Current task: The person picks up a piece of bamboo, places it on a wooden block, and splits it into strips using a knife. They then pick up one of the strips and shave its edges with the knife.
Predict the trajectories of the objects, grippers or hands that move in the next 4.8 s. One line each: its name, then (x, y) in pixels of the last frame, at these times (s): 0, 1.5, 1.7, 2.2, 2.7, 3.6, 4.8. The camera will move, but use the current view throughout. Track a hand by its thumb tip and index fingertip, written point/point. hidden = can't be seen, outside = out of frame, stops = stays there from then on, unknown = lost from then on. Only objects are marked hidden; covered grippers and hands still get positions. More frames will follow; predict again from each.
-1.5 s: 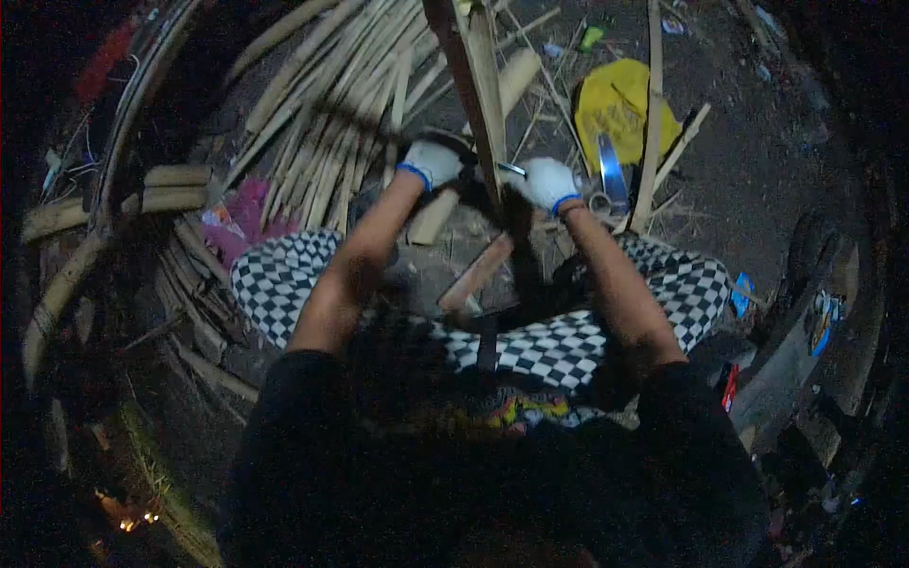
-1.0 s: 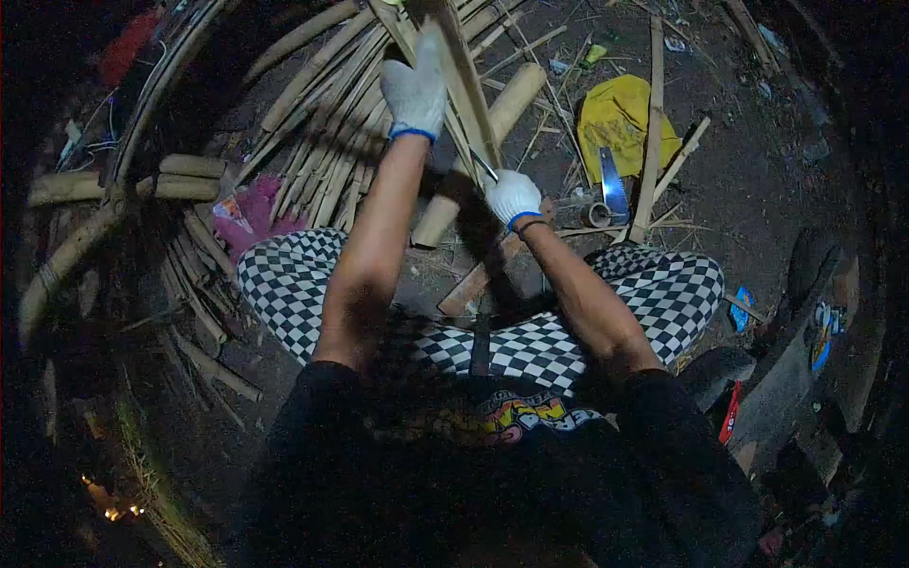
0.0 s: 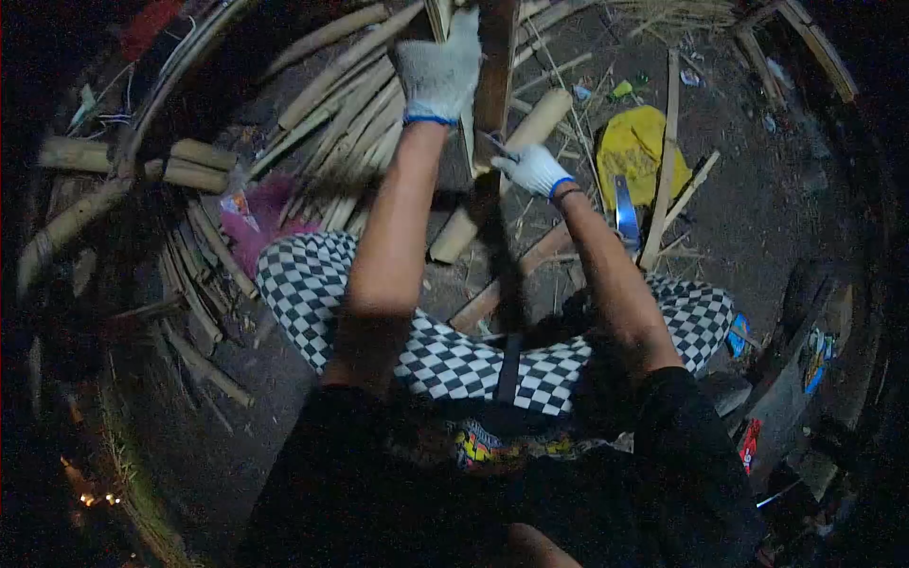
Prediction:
long split bamboo piece: (491, 71) (486, 57) (490, 69) (502, 105) (539, 146) (512, 125) (526, 95)
large knife with black handle: (493, 142) (481, 163) (489, 173) (502, 204) (528, 212) (505, 205) (499, 190)
left hand: (470, 10)/(455, 32) (466, 3)/(440, 62) outside/(442, 48) (491, 75)/(461, 97) (538, 108)/(476, 109) (503, 93)/(470, 105) (520, 154)/(494, 154)
right hand: (494, 160)/(511, 170) (478, 182)/(478, 192) (489, 188)/(493, 200) (502, 216)/(516, 227) (536, 234)/(535, 237) (508, 225)/(524, 232) (496, 202)/(492, 221)

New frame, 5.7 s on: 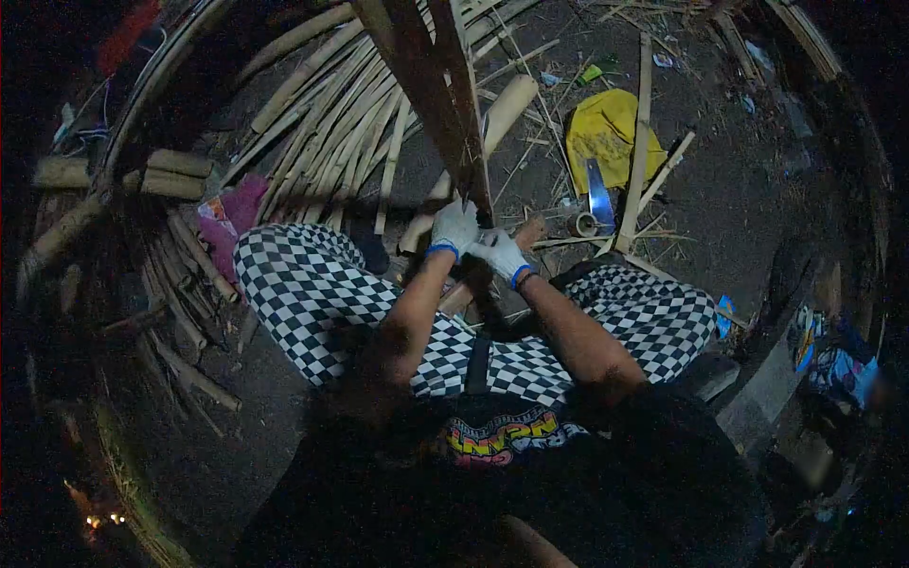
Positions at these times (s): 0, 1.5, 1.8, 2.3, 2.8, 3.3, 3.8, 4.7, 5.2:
long split bamboo piece: (454, 99) (485, 99) (480, 100) (492, 88) (498, 91) (497, 77) (477, 92) (471, 92) (459, 91)
large knife with black handle: (466, 196) (506, 149) (507, 145) (516, 161) (469, 196) hidden hidden hidden hidden
reddish wooden block: (490, 267) (574, 159) (664, 77) (561, 154) (547, 170) (533, 191) (526, 190) (616, 55) (545, 138)
left hand: (472, 205)/(467, 210) (484, 199)/(477, 202) (474, 203)/(469, 203) (478, 212)/(463, 215) (470, 201)/(457, 203) (465, 202)/(454, 203) (464, 204)/(453, 208) (461, 207)/(447, 208) (458, 205)/(445, 204)
right hand: (469, 250)/(488, 239) (576, 172)/(574, 141) (665, 94)/(693, 68) (568, 185)/(587, 151) (549, 201)/(568, 174) (538, 221)/(554, 194) (538, 214)/(564, 192) (577, 125)/(601, 112) (539, 192)/(559, 179)

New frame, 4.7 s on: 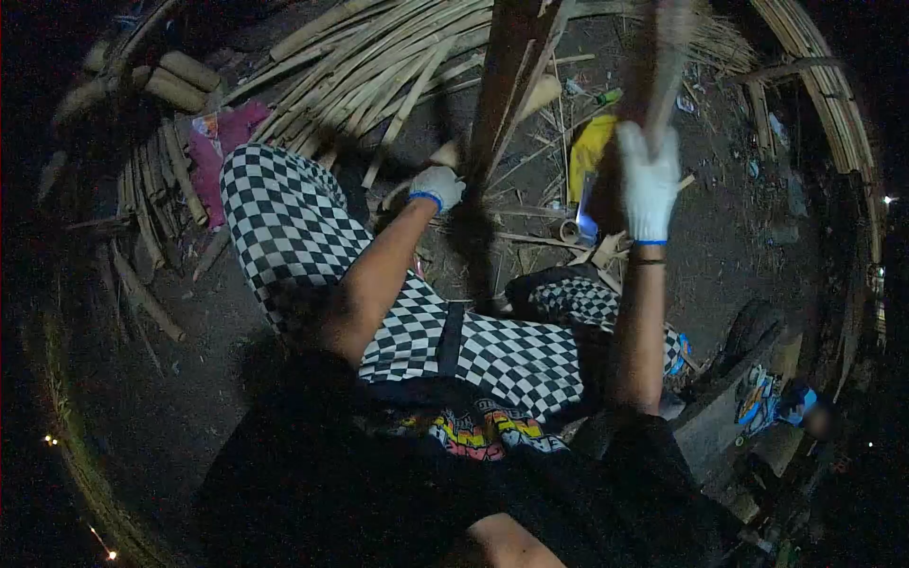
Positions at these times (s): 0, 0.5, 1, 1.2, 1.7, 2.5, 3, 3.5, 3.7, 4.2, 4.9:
long split bamboo piece: (511, 85) (500, 80) (514, 86) (499, 70) (379, 14) (612, 77) (487, 15) (451, 92) (442, 66) outside outside
large knife with black handle: hidden hidden hidden hidden hidden (481, 108) outside outside outside hidden hidden
reddish wooden block: (653, 99) (556, 152) (515, 201) (550, 135) (641, 121) (656, 217) stops
narrow bamboo strip: hidden hidden hidden hidden (246, 7) (376, 141) (376, 141) (376, 141) (376, 141) (376, 141) (401, 73)
left hand: (463, 187)/(449, 184) (460, 184)/(447, 180) (459, 189)/(449, 185) (450, 193)/(442, 190) (474, 188)/(462, 169) (465, 151)/(463, 147) (470, 17)/(473, 31) outside unknown
right hand: (617, 137)/(637, 136) (550, 192)/(568, 188) (521, 226)/(542, 216) (538, 198)/(572, 184) (415, 93)/(435, 73) (557, 108)/(568, 87) (475, 123)/(477, 117) (451, 197)/(470, 153) (454, 201)/(478, 168) (499, 190)/(507, 182) (492, 126)/(488, 116)

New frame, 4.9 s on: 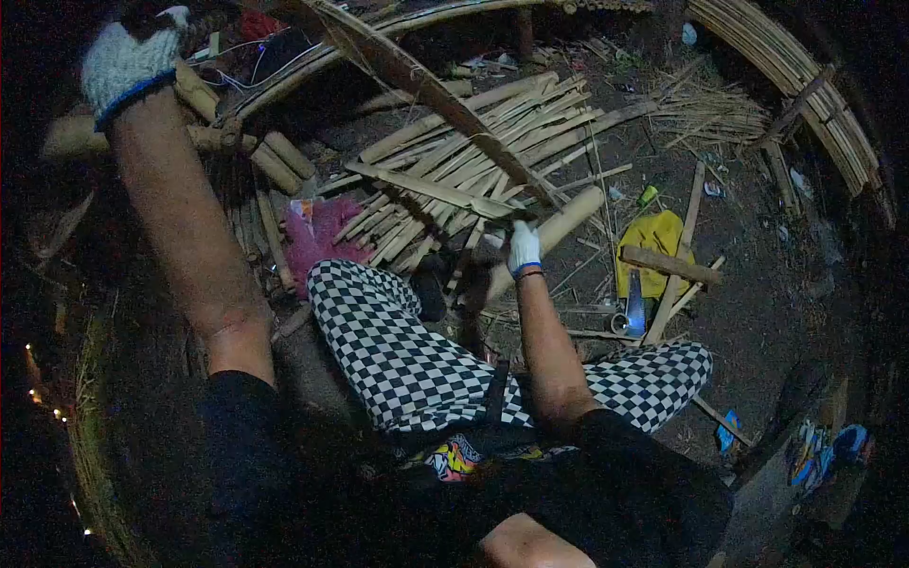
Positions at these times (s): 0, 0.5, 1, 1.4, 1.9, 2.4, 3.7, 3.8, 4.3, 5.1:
long split bamboo piece: (426, 88) (305, 65) (334, 102) (431, 128) (435, 67) (503, 61) (470, 37) (467, 42) (468, 47) (463, 48)
large knife with black handle: (149, 20) (153, 28) (157, 37) (306, 39) (379, 77) (445, 82) hidden hidden outside outside
narrow bamboo strip: (433, 190) (494, 193) (635, 182) (563, 205) stops
right hand: (516, 219)/(512, 212) (599, 274)/(588, 266) (623, 256)/(602, 247) (475, 239)/(507, 196) (462, 195)/(483, 147) (504, 180)/(520, 158) unknown

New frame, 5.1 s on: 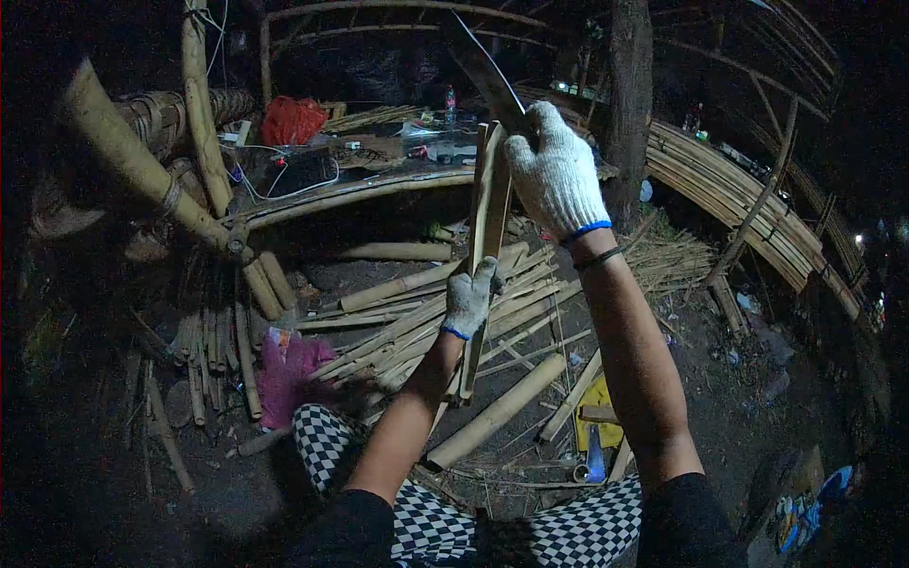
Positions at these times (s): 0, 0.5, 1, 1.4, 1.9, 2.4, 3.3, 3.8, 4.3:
long split bamboo piece: (486, 241) (487, 240) (495, 242) (522, 242) (553, 294) (577, 338) (596, 284) (584, 335) hidden
large knife with black handle: (494, 85) (492, 83) (505, 81) (554, 108) hidden hidden (648, 113) hidden hidden
left hand: (494, 257)/(498, 282) (496, 260)/(499, 282) (502, 258)/(505, 275) (521, 269)/(518, 282) unknown
right hand: (522, 135)/(529, 123) (518, 134)/(530, 123) (525, 135)/(539, 126) (572, 136)/(574, 123) unknown

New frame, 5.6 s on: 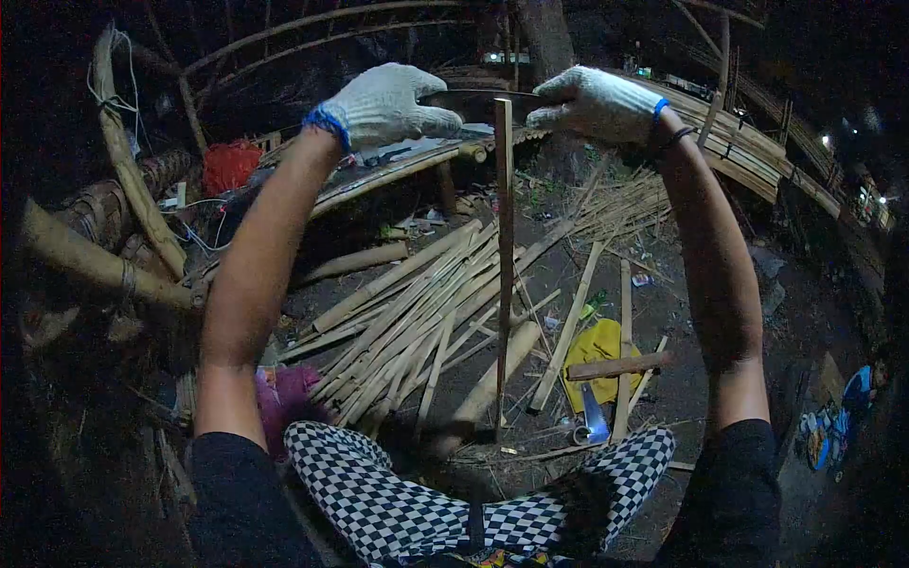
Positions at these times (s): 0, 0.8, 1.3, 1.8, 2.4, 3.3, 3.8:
long split bamboo piece: (506, 256) (477, 243) (511, 294) (490, 303) (484, 304) (496, 296) (476, 297)
large knife with black handle: (483, 99) (457, 193) (494, 280) (477, 292) (478, 305) (497, 320) (488, 365)
left hand: (459, 126)/(435, 101) (421, 226)/(399, 218) (466, 267)/(457, 258) (440, 282)/(426, 275) (453, 306)/(448, 300) (467, 321)/(462, 315) (463, 366)/(450, 358)
right hand: (539, 120)/(541, 112) (505, 217)/(521, 211) (528, 276)/(540, 266) (510, 283)/(521, 275) (505, 317)/(518, 310) (518, 332)/(524, 323) (510, 366)/(521, 363)

